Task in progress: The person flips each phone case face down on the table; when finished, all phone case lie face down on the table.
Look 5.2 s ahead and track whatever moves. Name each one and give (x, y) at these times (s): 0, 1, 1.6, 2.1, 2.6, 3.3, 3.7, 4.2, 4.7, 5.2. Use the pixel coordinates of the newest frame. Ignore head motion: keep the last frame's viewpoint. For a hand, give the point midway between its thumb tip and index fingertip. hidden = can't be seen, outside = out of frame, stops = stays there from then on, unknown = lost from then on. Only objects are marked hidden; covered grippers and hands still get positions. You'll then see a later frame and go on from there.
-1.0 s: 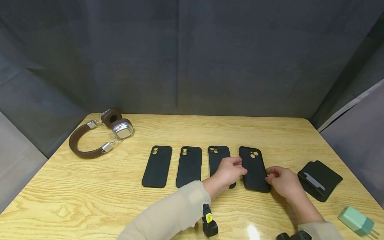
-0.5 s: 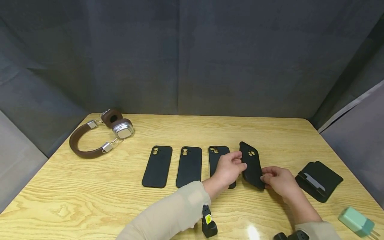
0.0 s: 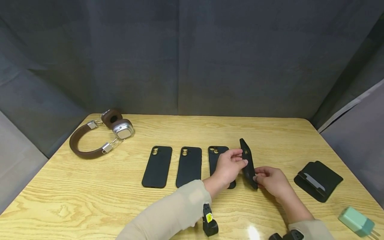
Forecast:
black phone case: (248, 164) (252, 165) (255, 165) (254, 165) (256, 158) (258, 154) (257, 157) (257, 162) (257, 166) (257, 167)
left hand: (250, 155) (258, 155) (260, 155) (259, 155) (254, 157) (255, 162) (251, 162) (252, 166) (252, 168) (252, 171)
right hand: (259, 172) (260, 173) (266, 168) (260, 171) (263, 165) (271, 161) (277, 165) (277, 173) (276, 178) (274, 179)

